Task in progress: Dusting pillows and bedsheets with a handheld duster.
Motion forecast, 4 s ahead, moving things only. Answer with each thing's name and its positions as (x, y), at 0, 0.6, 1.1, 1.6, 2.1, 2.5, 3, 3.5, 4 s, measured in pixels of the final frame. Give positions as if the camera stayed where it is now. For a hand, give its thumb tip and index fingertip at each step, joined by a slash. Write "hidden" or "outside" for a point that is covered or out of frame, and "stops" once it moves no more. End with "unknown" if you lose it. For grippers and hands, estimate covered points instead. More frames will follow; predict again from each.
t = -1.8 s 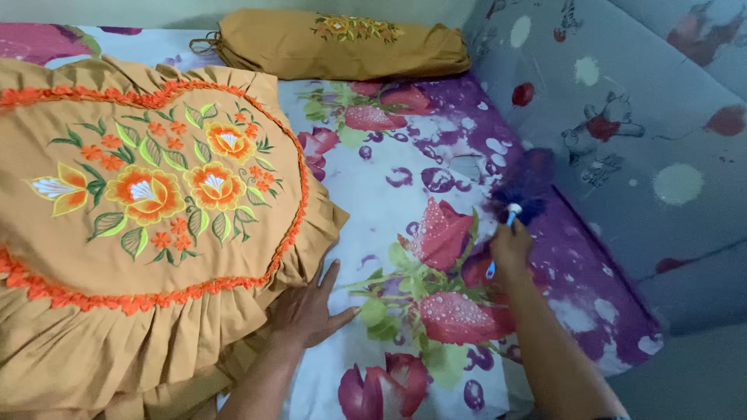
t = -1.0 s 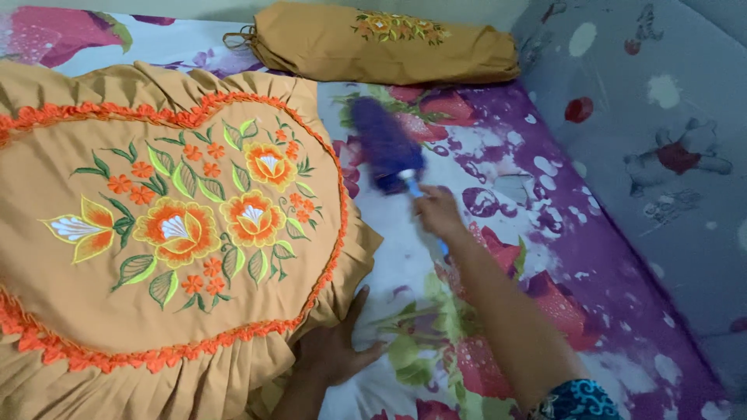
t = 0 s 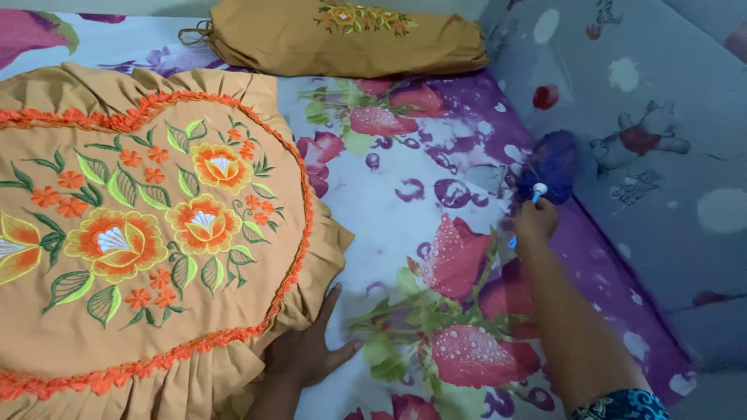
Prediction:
purple feather duster with blue handle: (549, 175) (463, 180) (372, 265) (435, 248) (536, 254) (439, 262) (583, 264) (563, 249) (370, 183)
left hand: (357, 346)/(334, 283) (360, 348)/(334, 285) (358, 351)/(330, 289) (359, 375)/(327, 313) (355, 390)/(326, 323) (354, 391)/(324, 323) outside/(364, 333) (391, 354)/(367, 294) (393, 349)/(370, 290)
right hand: (526, 203)/(524, 204) (472, 231)/(473, 221) (412, 336)/(405, 325) (458, 339)/(452, 339) (533, 311)/(531, 315) (477, 339)/(474, 333) (566, 312)/(567, 315) (543, 297)/(541, 298) (407, 231)/(406, 224)

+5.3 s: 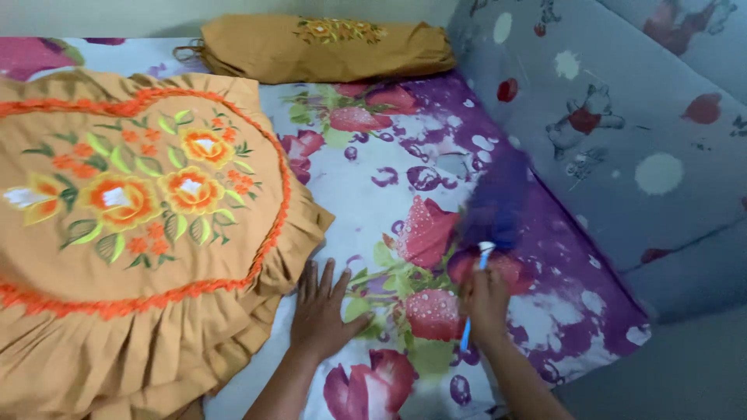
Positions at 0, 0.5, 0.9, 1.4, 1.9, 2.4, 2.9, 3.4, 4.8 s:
purple feather duster with blue handle: (495, 212) (433, 222) (375, 246) (109, 284) (376, 225) outside (317, 116) (330, 100) (319, 152)
left hand: (368, 317)/(348, 268) (340, 355)/(323, 311) (321, 367)/(305, 322) (108, 248)/(40, 220) (119, 257)/(23, 220) (111, 258)/outside (100, 248)/outside (97, 247)/outside (94, 250)/outside
right hand: (481, 264)/(473, 272) (426, 275)/(422, 287) (404, 309)/(400, 314) (266, 364)/(256, 336) (375, 272)/(369, 280) (159, 281)/(159, 250) (326, 158)/(322, 169) (340, 162)/(347, 163) (339, 196)/(340, 189)

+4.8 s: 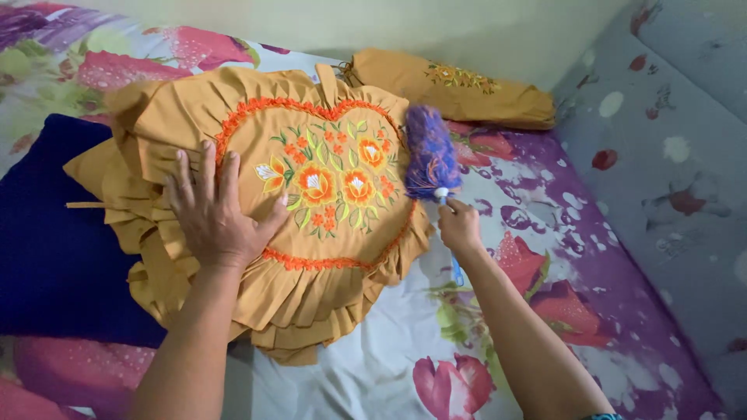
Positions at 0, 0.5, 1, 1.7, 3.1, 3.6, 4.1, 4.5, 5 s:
purple feather duster with blue handle: (432, 163) (435, 190) (429, 225) (344, 178) (194, 115) (114, 153) (113, 112) (299, 100) (313, 121)
left hand: (282, 196)/(232, 156) (278, 194)/(229, 154) (274, 184)/(222, 142) (265, 184)/(258, 187) (238, 175)/(256, 185) (156, 222)/(177, 234) (131, 174)/(144, 185) (265, 148)/(264, 155) (266, 173)/(272, 161)
right hand: (440, 204)/(439, 199) (427, 248)/(426, 251) (422, 284)/(421, 281) (368, 283)/(371, 268) (313, 240)/(343, 168) stops

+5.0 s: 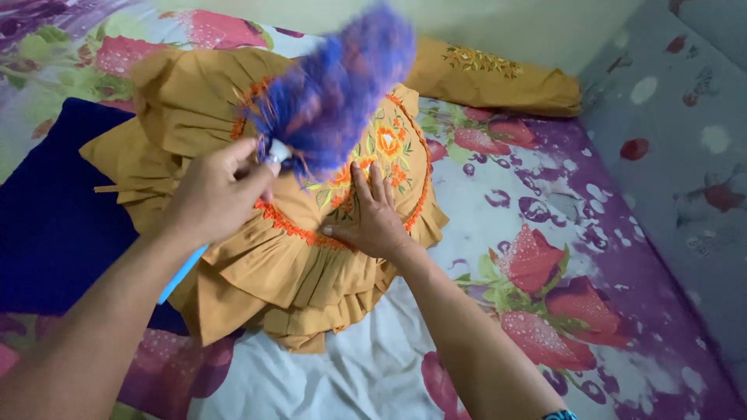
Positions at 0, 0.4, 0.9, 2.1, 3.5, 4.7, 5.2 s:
purple feather duster with blue handle: (321, 111) (335, 124) (289, 76) (396, 210) (661, 174) (618, 254) (604, 300)
mustard ruffled pillow with embroidered heart: (336, 166) (336, 166) (336, 166) (336, 166) (477, 218) (472, 242) (472, 242)
left hand: (273, 164)/(279, 153) (294, 192)/(290, 183) (273, 170)/(275, 167) (277, 190)/(246, 132) (382, 189)/(372, 184) (420, 273)/(396, 221) (413, 261)/(391, 213)
right hand: (325, 234)/(359, 162) (325, 235)/(356, 167) (321, 238)/(356, 169) (430, 262)/(433, 234) (598, 227)/(595, 220) (599, 299)/(618, 275) (595, 348)/(608, 329)

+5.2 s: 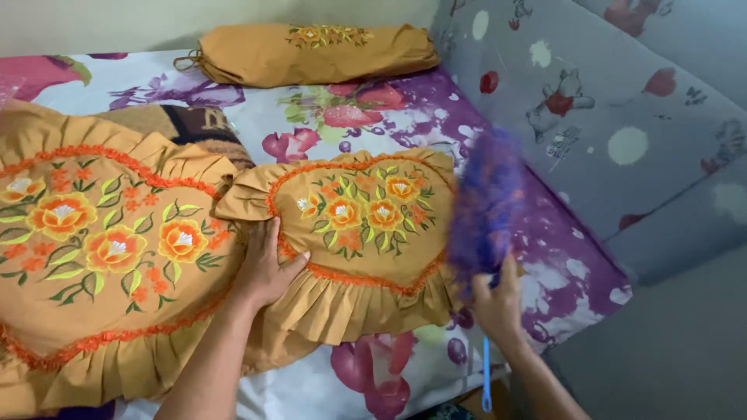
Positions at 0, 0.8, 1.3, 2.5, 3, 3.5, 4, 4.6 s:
purple feather duster with blue handle: (484, 228) (418, 177) (468, 160) (313, 215) (310, 212) (314, 223) (256, 175) (235, 153)
left hand: (307, 255)/(271, 215) (323, 240)/(287, 212) (338, 247)/(302, 212) (334, 252)/(297, 212) (301, 238)/(297, 219) (304, 281)/(302, 274) (263, 220)/(264, 235) (252, 182)/(254, 191)
right hand: (487, 273)/(495, 252) (439, 219)/(430, 200) (467, 171)/(465, 170) (328, 244)/(322, 235) (326, 247)/(327, 222) (382, 224)/(391, 204) (381, 226)/(402, 196) (381, 224)/(400, 195)

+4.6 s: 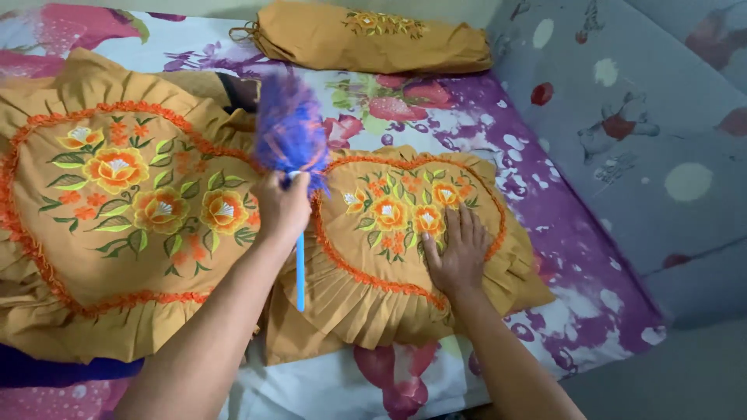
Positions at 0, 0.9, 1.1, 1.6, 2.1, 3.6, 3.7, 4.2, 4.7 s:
purple feather duster with blue handle: (292, 140) (262, 194) (298, 225) (271, 206) (384, 185) (280, 218) (254, 205) (289, 198) (339, 170)
left hand: (304, 172)/(303, 180) (270, 240)/(264, 238) (285, 270)/(280, 259) (276, 255)/(270, 247) (371, 201)/(366, 212) (282, 267)/(274, 262) (264, 254)/(259, 254) (295, 235)/(293, 236) (337, 199)/(338, 200)

